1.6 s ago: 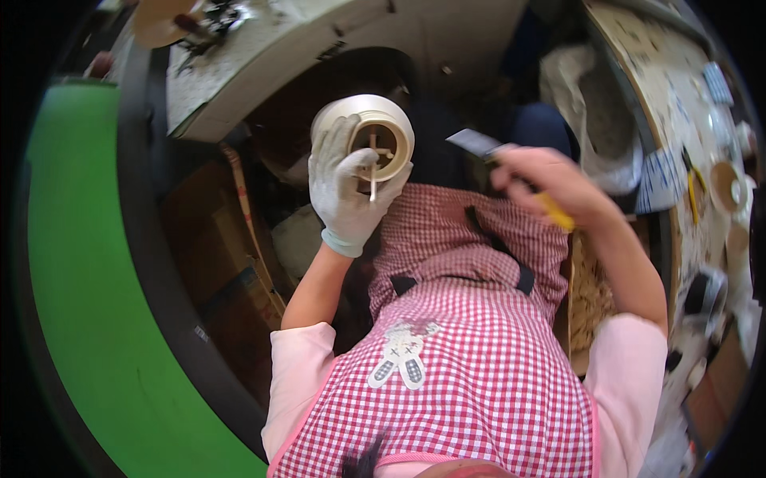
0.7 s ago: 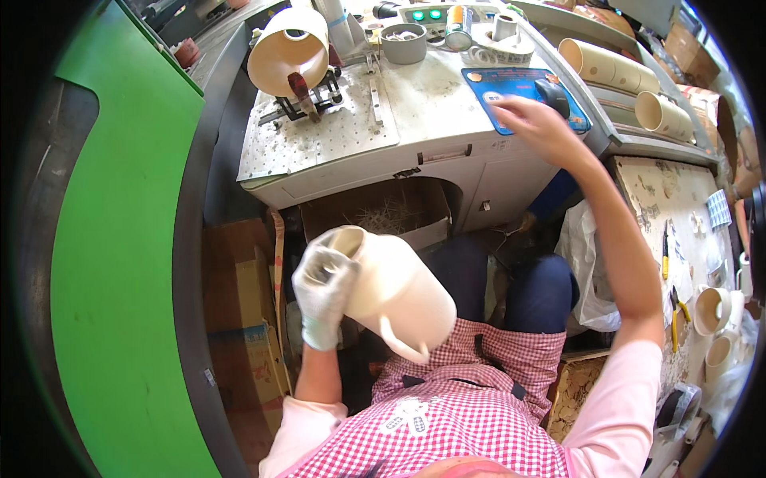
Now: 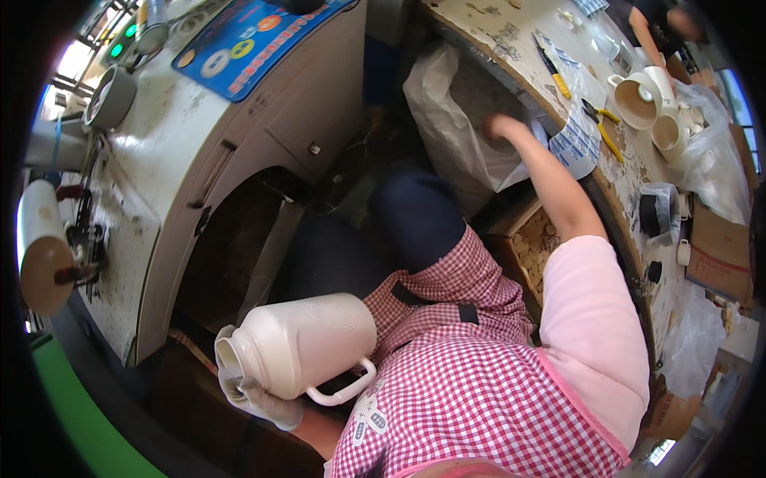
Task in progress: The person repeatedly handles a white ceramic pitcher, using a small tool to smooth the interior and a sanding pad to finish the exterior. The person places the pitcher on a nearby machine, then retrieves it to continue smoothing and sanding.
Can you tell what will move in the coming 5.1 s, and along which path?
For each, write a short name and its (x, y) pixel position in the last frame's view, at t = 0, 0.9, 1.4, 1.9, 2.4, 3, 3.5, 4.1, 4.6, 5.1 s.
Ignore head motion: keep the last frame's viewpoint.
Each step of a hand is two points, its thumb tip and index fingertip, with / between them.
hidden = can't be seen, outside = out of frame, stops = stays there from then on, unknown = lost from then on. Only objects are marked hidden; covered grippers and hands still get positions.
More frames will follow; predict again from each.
white pitcher with handle: (305, 344) (320, 345) (337, 350) (342, 344) (359, 267) (411, 271) (402, 261) (416, 245) (414, 245) (400, 259)
white pitcher with handle: (43, 249) (43, 249) (43, 249) (43, 249) (43, 249) (43, 249) outside outside hidden hidden
left hand: (242, 384)/(236, 347) (305, 378)/(263, 352) (389, 346)/(290, 348) (411, 348)/(356, 341) (297, 333)/(292, 319) (369, 292)/(379, 260) (357, 289)/(366, 254) (367, 275)/(377, 247) (366, 276)/(376, 253) (334, 284)/(347, 263)
right hand: (494, 136)/(493, 136) (478, 121)/(485, 114) (388, 360)/(352, 374) (401, 340)/(383, 341) (419, 185)/(420, 196) (56, 236)/(68, 182) outside outside outside outside

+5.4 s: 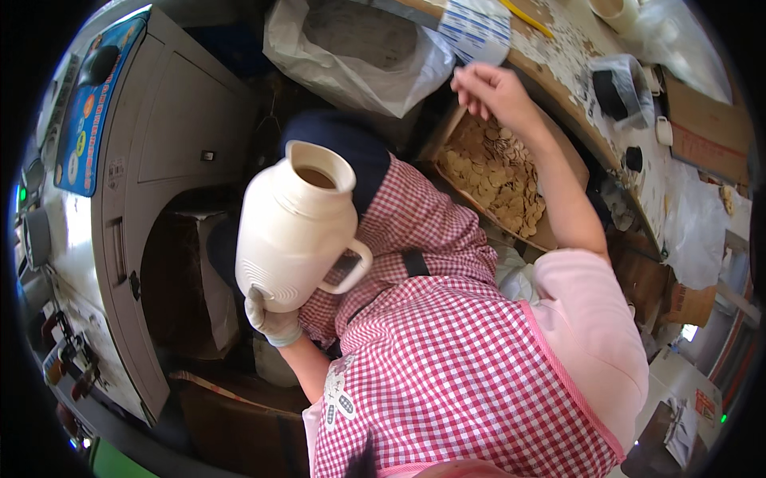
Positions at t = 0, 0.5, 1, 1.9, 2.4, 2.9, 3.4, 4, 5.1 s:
white pitcher with handle: (297, 229) (303, 270) (293, 263) (286, 241) (285, 243) (280, 246) (271, 269) (258, 272) (256, 281)
yellow and black utility knife: outside outside outside outside outside outside outside (379, 4) hidden
small round tan disc: hidden hidden (425, 143) (318, 265) (314, 266) (303, 269) (269, 289) stops
left hand: (245, 291)/(252, 261) (274, 310)/(279, 279) (295, 301)/(282, 272) (313, 276)/(292, 262) (308, 281)/(292, 264) (298, 286)/(282, 269) (277, 288)/(257, 269) (262, 318)/(259, 286) (272, 313)/(268, 283)
right hand: (455, 80)/(452, 92) (457, 127)/(453, 116) (437, 144)/(423, 137) (315, 252)/(337, 238) (317, 264)/(327, 254) (306, 269)/(328, 221) (309, 141)/(320, 118) outside (297, 268)/(269, 247)

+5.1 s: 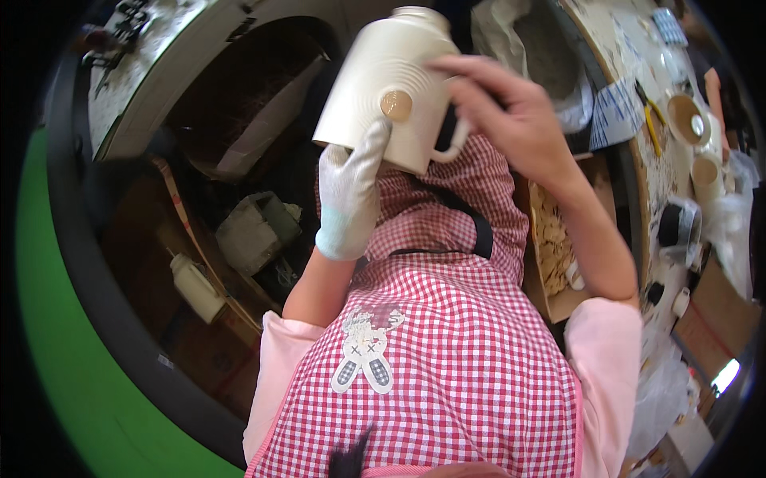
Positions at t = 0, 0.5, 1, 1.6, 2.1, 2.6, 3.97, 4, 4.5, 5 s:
white pitcher with handle: (385, 93) (423, 75) (307, 53) hidden hidden hidden hidden hidden hidden hidden
white pitcher with handle: hidden hidden hidden hidden hidden hidden (195, 278) (185, 274) (296, 167) (297, 154)
yellow and black utility knife: hidden (525, 93) (597, 77) (634, 73) (634, 73) (634, 73) (634, 73) (634, 73) (627, 68) (541, 63)
small round tan disc: (396, 105) (365, 124) (340, 115) hidden hidden hidden hidden hidden hidden hidden
left hand: (381, 118)/(386, 107) (348, 109)/(356, 97) (246, 77)/(268, 59) unknown
right hand: (460, 97)/(447, 72) (514, 36)/(501, 18) (600, 32)/(604, 18) (472, 63)/(468, 51) (453, 73)/(450, 63) (454, 77)/(449, 61) (446, 126)/(444, 122) (453, 122)/(451, 118) (638, 77)/(641, 74) (557, 65)/(531, 55)

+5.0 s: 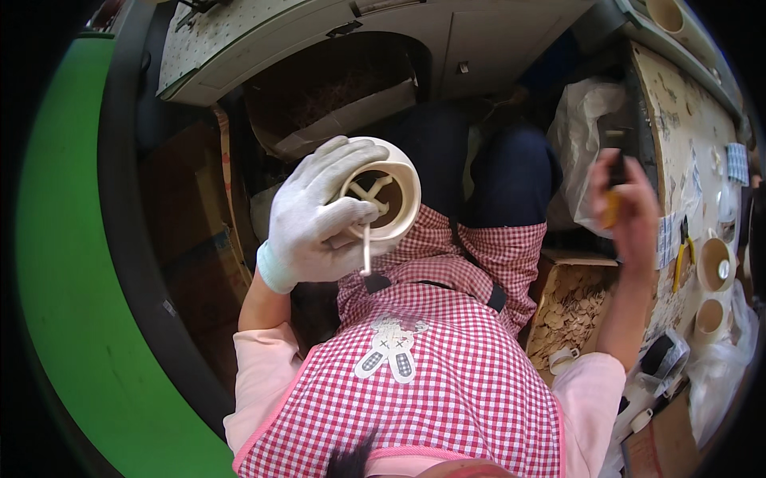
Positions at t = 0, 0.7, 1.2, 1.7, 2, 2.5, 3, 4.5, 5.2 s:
white pitcher with handle: (377, 194) (387, 208) (387, 186) (302, 154) (340, 177) (372, 175) (379, 186) (497, 182) (494, 175)
yellow and black utility knife: (614, 182) (471, 238) (464, 266) (667, 162) (692, 188) (686, 203) stops
left hand: (393, 248)/(370, 215) (450, 262)/(451, 251) (441, 232)/(440, 222) (335, 141)/(294, 130) (260, 151)/(264, 149) (312, 160)/(292, 175) (364, 234)/(318, 146) (364, 158)/(382, 146) (439, 200)/(472, 173)
right hand: (626, 191)/(608, 171) (475, 239)/(490, 266) (439, 237)/(445, 269) (669, 171)/(657, 162) (687, 186)/(691, 187) (589, 169)/(592, 162) (611, 166)/(611, 160) (611, 182)/(593, 178) outside

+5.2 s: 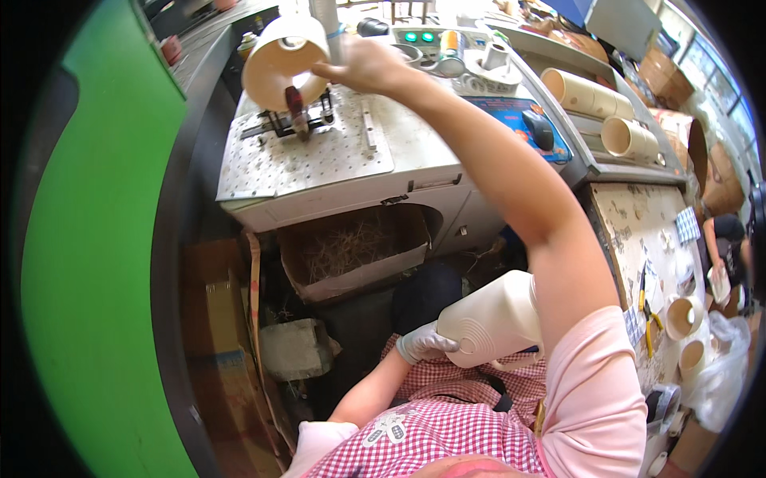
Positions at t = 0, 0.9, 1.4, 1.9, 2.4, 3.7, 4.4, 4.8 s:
white pitcher with handle: (287, 66) (608, 130) (595, 133) hidden hidden (632, 140) stops
white pitcher with handle: (493, 320) (498, 324) (495, 328) (494, 331) (474, 316) (504, 287) (511, 301) (513, 297)
left hand: (454, 344)/(474, 321) (452, 347)/(468, 327) (453, 348)/(466, 330) (460, 351)/(463, 338) (442, 331)/(440, 316) (491, 325)/(492, 309) (488, 343)/(495, 331) (491, 331)/(497, 320)
right hand: (317, 73)/(344, 67) (618, 134)/(624, 134) (599, 128)/(603, 129) (634, 126)/(637, 129) (633, 201)/(636, 190) (580, 383)/(579, 384) (550, 408)/(559, 406) (555, 411)/(561, 415)

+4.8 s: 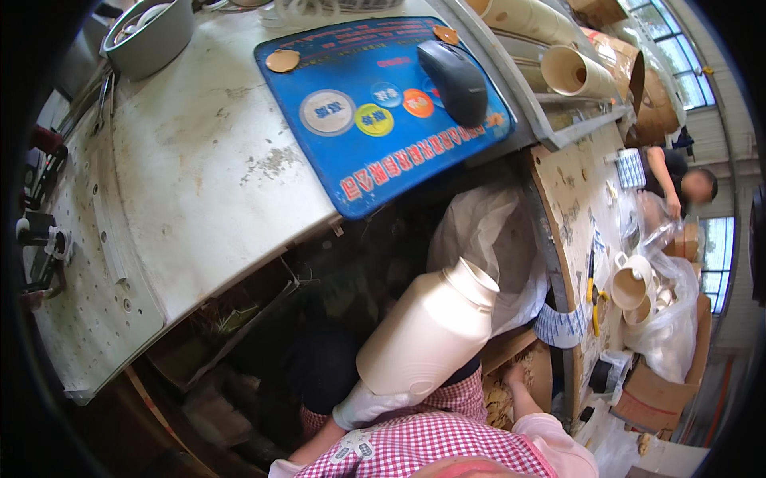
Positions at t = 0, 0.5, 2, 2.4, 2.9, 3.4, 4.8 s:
white pitcher with handle: (429, 332) (414, 328) (404, 392) (402, 392) (388, 385) (397, 386) (386, 417)
small round tan disc: hidden hidden (416, 413) (412, 416) (387, 406) (387, 409) (399, 416)
left hand: (410, 394)/(413, 365) (387, 382)/(388, 341) (403, 426)/(391, 402) (405, 425)/(392, 403) (382, 419)/(372, 398) (396, 414)/(377, 392) (386, 440)/(382, 411)
right hand: (498, 366)/(505, 366) (489, 358)/(489, 360) (424, 412)/(423, 406) (418, 416)/(423, 412) (396, 407)/(422, 388) (422, 397)/(432, 381) (432, 431)/(415, 427)

